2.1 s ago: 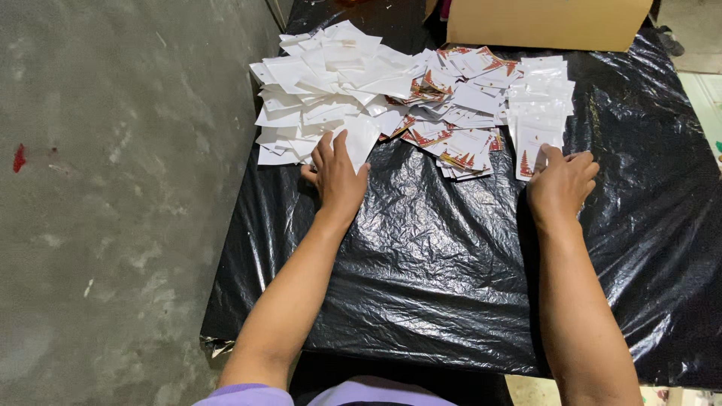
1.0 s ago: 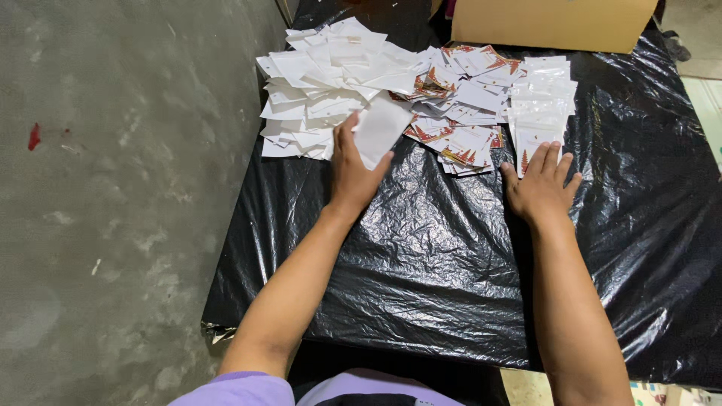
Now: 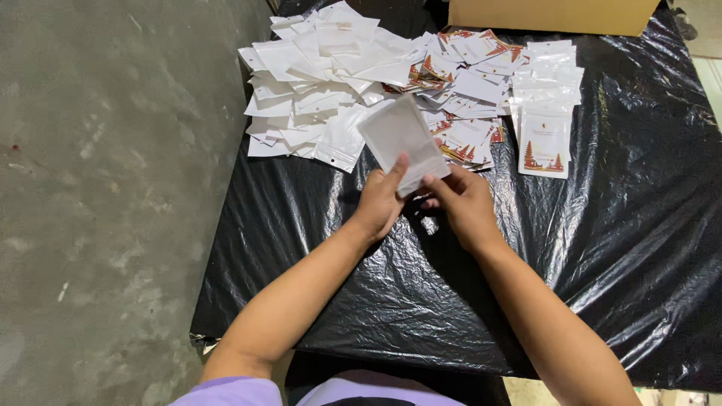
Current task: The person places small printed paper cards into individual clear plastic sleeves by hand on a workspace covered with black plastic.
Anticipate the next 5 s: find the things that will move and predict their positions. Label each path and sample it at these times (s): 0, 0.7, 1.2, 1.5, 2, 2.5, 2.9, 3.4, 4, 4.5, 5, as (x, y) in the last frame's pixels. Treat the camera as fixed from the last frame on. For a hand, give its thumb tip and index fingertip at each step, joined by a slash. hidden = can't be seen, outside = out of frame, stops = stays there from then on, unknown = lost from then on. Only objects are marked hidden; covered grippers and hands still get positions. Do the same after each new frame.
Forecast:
clear plastic sleeve with white back: (403, 144) (408, 174) (408, 180) (407, 182) (408, 184) (407, 185) (402, 190) (409, 181) (410, 179) (408, 169) (405, 167)
left hand: (410, 150)/(422, 160) (422, 218)/(440, 165) (434, 217)/(434, 160) (435, 216)/(433, 161) (435, 211)/(433, 158) (429, 206)/(432, 166) (432, 211)/(434, 175) (417, 212)/(426, 160) (419, 207)/(424, 153) (376, 151)/(385, 147) (405, 172)/(403, 129)
right hand: (426, 176)/(426, 174) (426, 180)/(431, 180) (431, 181)/(437, 188) (431, 180)/(436, 188) (429, 175)/(451, 172) (426, 197)/(424, 205) (423, 227)/(415, 209) (420, 203)/(424, 196) (413, 199)/(406, 191) (420, 191)/(425, 182) (419, 199)/(408, 166)

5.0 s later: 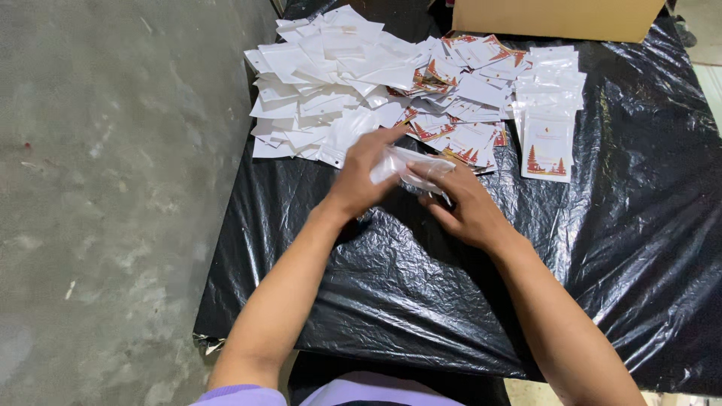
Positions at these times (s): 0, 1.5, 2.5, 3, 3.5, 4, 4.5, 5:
white card with red tree print: (469, 149) (471, 147) (465, 163) (466, 166) (475, 152) (455, 166) (451, 176) (448, 164)
left hand: (409, 173)/(406, 131) (421, 196)/(420, 166) (419, 196)/(420, 168) (421, 199)/(421, 169) (418, 192)/(415, 161) (420, 192)/(417, 159) (420, 200)/(421, 163) (418, 194)/(415, 152)
right hand: (422, 200)/(412, 167) (477, 177)/(466, 153) (452, 193)/(461, 179) (457, 187)/(470, 149) (468, 169)/(485, 131) (448, 186)/(448, 152) (443, 193)/(440, 161) (474, 163)/(484, 138)

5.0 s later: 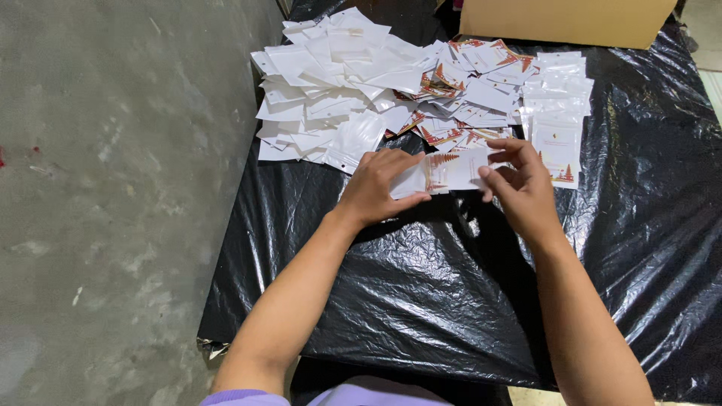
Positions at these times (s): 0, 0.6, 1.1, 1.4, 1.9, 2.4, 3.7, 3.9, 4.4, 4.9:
clear plastic sleeve with white back: (415, 176) (416, 178) (417, 178) (418, 180) (421, 182) (422, 180) (430, 191) (432, 199) (438, 207) (437, 206)
white card with red tree print: (458, 170) (457, 176) (455, 176) (451, 178) (434, 182) (427, 181) (427, 197) (429, 207) (438, 215) (437, 212)
left hand: (427, 199)/(425, 157) (428, 203)/(427, 157) (429, 204)/(430, 154) (432, 207)/(433, 153) (436, 210)/(436, 157) (440, 208)/(436, 154) (443, 198)/(427, 138) (433, 177)/(432, 163) (432, 177)/(431, 179) (420, 175)/(425, 185)
right hand: (484, 169)/(494, 144) (481, 173)/(483, 153) (478, 172)/(480, 153) (474, 173)/(474, 154) (455, 182)/(459, 160) (453, 178)/(455, 172) (446, 187)/(459, 151) (445, 179)/(462, 155) (444, 174)/(441, 185) (460, 173)/(442, 190)

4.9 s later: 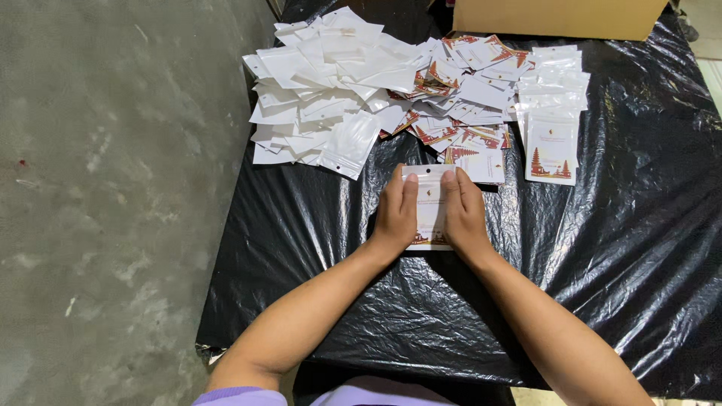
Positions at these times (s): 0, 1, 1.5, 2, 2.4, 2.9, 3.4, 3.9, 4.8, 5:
clear plastic sleeve with white back: (429, 208) (565, 131) (549, 151) stops
white card with red tree print: (429, 214) (564, 141) (549, 158) stops
clear plastic sleeve with white back: (350, 144) (350, 144) (350, 144) (355, 142) (384, 131) (433, 144) (436, 146) (428, 152) (407, 146) (411, 149)
left hand: (413, 176)/(419, 185) (362, 154)/(330, 121) (374, 165)/(327, 124) (365, 168)/(332, 128) (397, 152)/(379, 134) (404, 159)/(432, 161) (408, 159)/(433, 165) (417, 164)/(428, 158) (416, 171)/(411, 151) (428, 179)/(416, 149)
right hand: (454, 173)/(437, 189) (574, 154)/(582, 126) (541, 160)/(543, 151) (522, 162)/(550, 145) (528, 152)/(553, 128) (430, 196)/(439, 180) (435, 192)/(439, 183) (457, 180)/(448, 188) (430, 196)/(428, 180) (425, 197)/(420, 176)

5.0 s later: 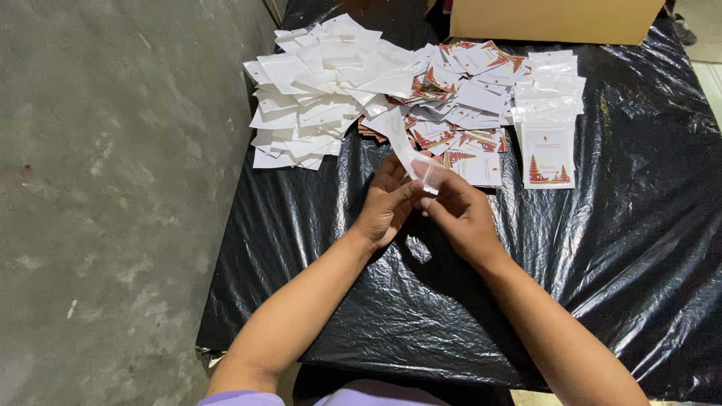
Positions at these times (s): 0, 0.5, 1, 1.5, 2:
clear plastic sleeve with white back: (406, 151) (406, 167) (405, 193) stops
left hand: (425, 181)/(413, 152) (407, 186)/(372, 112) (420, 224)/(419, 172) (416, 210)/(414, 165) (416, 213)/(414, 171)
right hand: (422, 198)/(417, 178) (429, 197)/(430, 188) (417, 215)/(414, 205) (475, 174)/(484, 145) (474, 189)/(482, 152)

